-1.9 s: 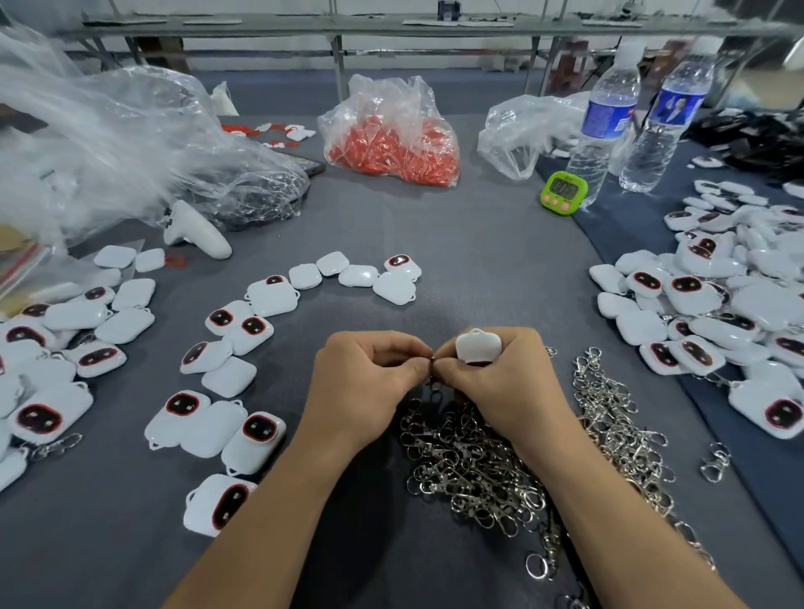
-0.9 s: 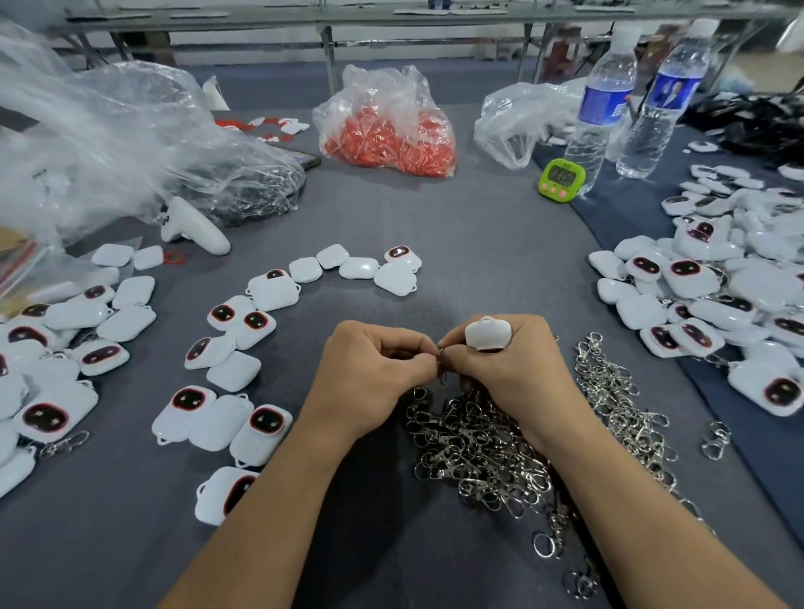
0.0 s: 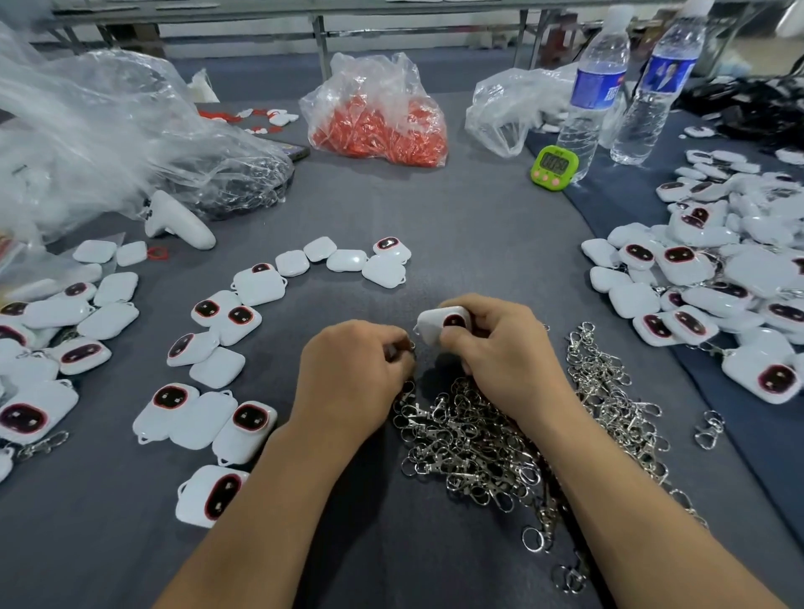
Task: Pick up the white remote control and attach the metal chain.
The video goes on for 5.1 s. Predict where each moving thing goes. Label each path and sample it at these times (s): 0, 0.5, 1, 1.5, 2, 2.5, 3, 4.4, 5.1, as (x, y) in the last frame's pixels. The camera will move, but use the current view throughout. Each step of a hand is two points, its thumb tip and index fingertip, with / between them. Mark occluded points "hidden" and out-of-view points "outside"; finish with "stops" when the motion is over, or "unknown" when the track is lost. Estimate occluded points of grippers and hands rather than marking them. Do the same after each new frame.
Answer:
white remote control fob: (443, 324) (442, 332) (442, 335) (437, 342) (453, 329) (458, 334) (461, 332) (445, 314) (443, 325)
metal keychain clasp: (411, 348) (415, 349) (416, 351) (410, 346) (426, 345) (430, 365) (427, 335) (419, 321) (419, 344)
left hand: (414, 349)/(407, 347) (412, 354)/(415, 355) (419, 353)/(418, 354) (418, 349)/(412, 353) (424, 340)/(427, 322) (432, 345)/(435, 337) (439, 348)/(436, 311) (423, 323)/(423, 305) (423, 349)/(413, 364)
right hand: (441, 328)/(432, 316) (440, 330)/(440, 318) (442, 332)/(440, 324) (435, 337)/(436, 328) (457, 331)/(454, 313) (459, 337)/(456, 320) (461, 335)/(453, 318) (449, 315)/(447, 298) (439, 325)/(435, 310)

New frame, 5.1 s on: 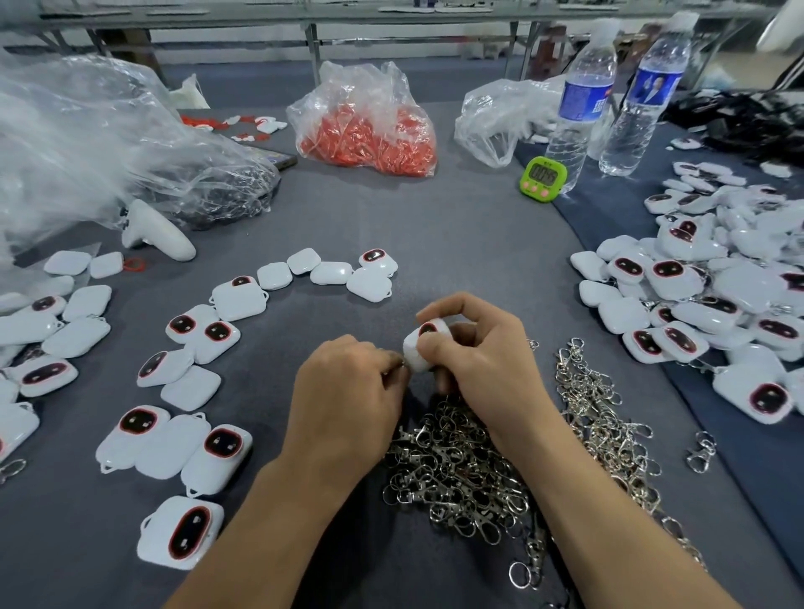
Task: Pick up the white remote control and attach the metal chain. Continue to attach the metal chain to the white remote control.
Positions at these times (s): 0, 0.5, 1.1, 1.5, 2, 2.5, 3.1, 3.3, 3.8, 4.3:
white remote control fob: (427, 343) (435, 328) (433, 328) (419, 344) (424, 353) hidden hidden hidden hidden hidden
white remote control fob: (369, 284) (369, 284) (369, 284) (369, 284) (369, 284) (369, 284) (388, 292) (427, 305) (468, 317) (472, 339)
metal keychain clasp: (403, 362) (409, 341) (409, 336) (383, 371) (378, 357) hidden hidden hidden hidden hidden
metal keychain clasp: hidden hidden hidden hidden hidden hidden hidden hidden (390, 419) (410, 369)
left hand: (407, 368)/(398, 382) (407, 339)/(416, 339) (415, 339)/(420, 329) (398, 364)/(399, 374) (392, 355)/(395, 361) (384, 351)/(387, 343) (388, 290)/(371, 331) (429, 317)/(442, 317) (415, 436)/(415, 397) (402, 365)/(410, 358)
right hand: (424, 343)/(420, 328) (435, 323)/(429, 310) (440, 322)/(428, 309) (415, 339)/(407, 328) (411, 366)/(401, 345) (469, 325)/(475, 281) (451, 344)/(438, 331) (436, 323)/(426, 298) (461, 329)/(463, 321) (435, 362)/(452, 348)

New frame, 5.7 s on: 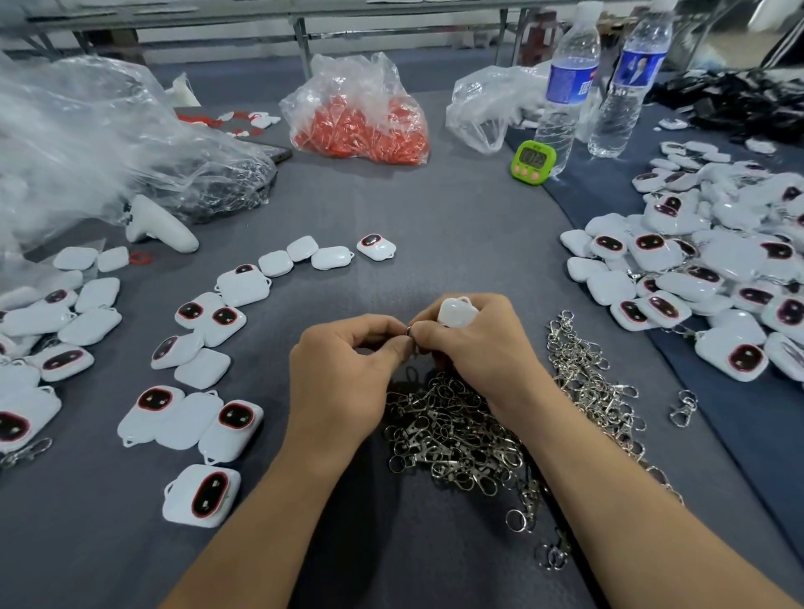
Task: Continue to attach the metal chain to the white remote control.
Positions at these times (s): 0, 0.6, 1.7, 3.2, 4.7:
white remote control fob: (457, 313) (454, 319) (461, 321) (421, 327) (430, 327)
metal keychain clasp: (412, 344) (412, 350) (412, 346) (394, 346) (403, 341)
left hand: (411, 337)/(416, 332) (404, 339)/(412, 333) (407, 354)/(415, 357) (395, 351)/(397, 351) (410, 345)/(411, 341)
right hand: (413, 334)/(412, 336) (417, 335)/(414, 338) (414, 343)/(416, 347) (423, 328)/(418, 313) (435, 332)/(429, 312)

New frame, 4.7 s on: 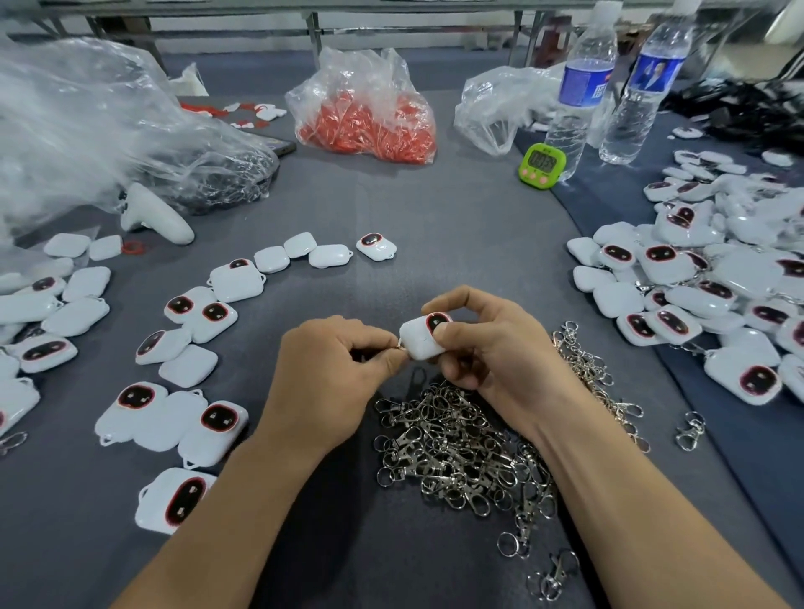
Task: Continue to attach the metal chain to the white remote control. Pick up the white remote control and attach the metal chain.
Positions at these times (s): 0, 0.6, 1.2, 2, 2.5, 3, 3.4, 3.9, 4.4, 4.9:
white remote control fob: (426, 334) (412, 331) (419, 324) (417, 326) (420, 312) (415, 319) (422, 322) (700, 251) stops
white remote control fob: (210, 321) (210, 321) (210, 321) (210, 321) (210, 321) (210, 321) (210, 321) (210, 321) (239, 312) (393, 327)
metal keychain clasp: (398, 347) (384, 349) (389, 356) (387, 350) (397, 347) (380, 334) (369, 325) hidden hidden hidden
left hand: (405, 351)/(406, 347) (389, 350)/(387, 362) (400, 339)/(403, 358) (397, 349)/(375, 384) (405, 322)/(419, 324) (391, 335)/(381, 355) (386, 330)/(385, 321) (345, 324)/(348, 302) (322, 336)/(301, 287) (391, 326)/(382, 293)
right hand: (432, 339)/(427, 318) (417, 335)/(409, 314) (422, 331)/(412, 306) (417, 331)/(408, 307) (427, 321)/(416, 295) (423, 326)/(414, 303) (427, 335)/(411, 314) (490, 294)/(481, 266) (430, 341)/(421, 322) (397, 354)/(391, 311)

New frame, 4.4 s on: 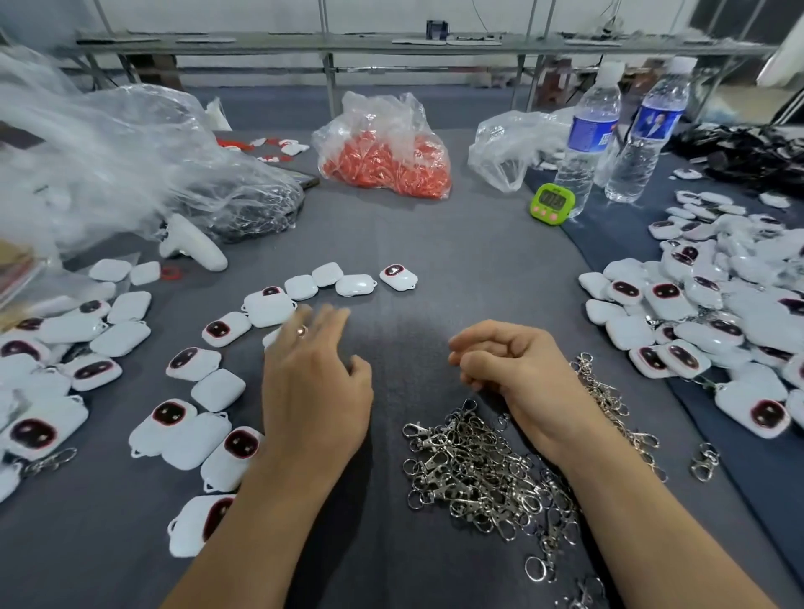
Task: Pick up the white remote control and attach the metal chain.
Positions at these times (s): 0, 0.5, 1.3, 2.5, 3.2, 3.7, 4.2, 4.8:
white remote control fob: (276, 338) (422, 355) (484, 349) (457, 378) (476, 363) (468, 366) (473, 362) (475, 366)
metal keychain clasp: hidden hidden (456, 416) (412, 378) (430, 379) (407, 357) (412, 365) (431, 376)
left hand: (351, 362)/(333, 315) (419, 354)/(410, 323) (457, 416)/(458, 411) (409, 354)/(414, 339) (432, 371)/(443, 345) (401, 352)/(405, 349) (408, 358)/(412, 354) (423, 374)/(433, 367)
right hand: (456, 369)/(448, 351) (423, 381)/(418, 339) (465, 363)/(460, 347) (406, 401)/(409, 371) (432, 365)/(429, 362) (443, 370)/(419, 364) (423, 366)/(421, 360) (431, 368)/(429, 367)

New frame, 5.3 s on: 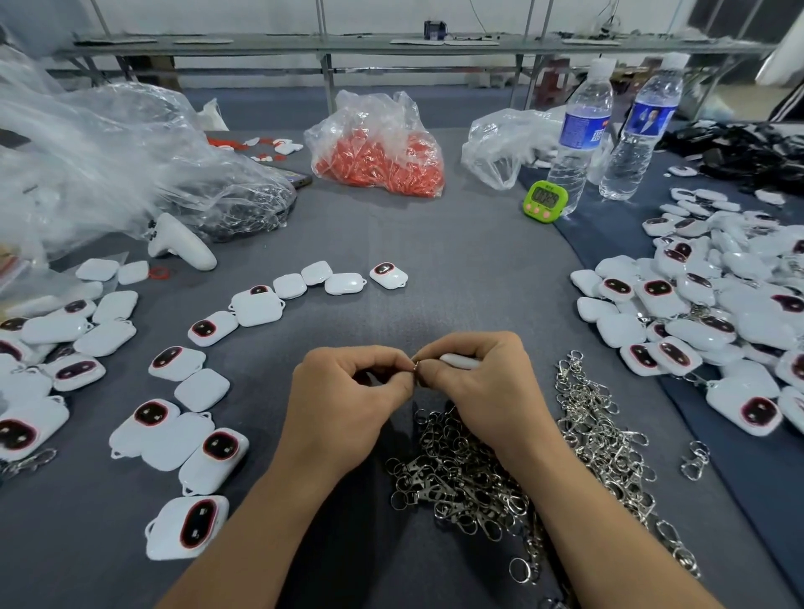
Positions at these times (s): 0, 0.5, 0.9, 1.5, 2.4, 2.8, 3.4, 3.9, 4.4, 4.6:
white remote control fob: (460, 362) (451, 365) (433, 351) (426, 362) (436, 358) (445, 343) (439, 341) (433, 353) (440, 342) (437, 350)
metal keychain clasp: (415, 375) (406, 365) (397, 379) (400, 376) (405, 372) (418, 350) (405, 346) (403, 366) stops
left hand: (409, 375)/(419, 369) (400, 373)/(406, 368) (395, 389)/(388, 392) (401, 379)/(395, 387) (406, 374)/(408, 375) (421, 352)/(425, 339) (413, 353)/(417, 336) (406, 369)/(405, 379) (418, 348)/(428, 339) (410, 368)/(402, 391)
right hand: (417, 366)/(409, 361) (423, 380)/(406, 362) (424, 365)/(422, 350) (414, 360)/(419, 353) (435, 360)/(429, 348) (441, 349)/(433, 330) (434, 348)/(430, 329) (425, 360)/(426, 342) (435, 348)/(432, 328) (428, 359)/(430, 339)

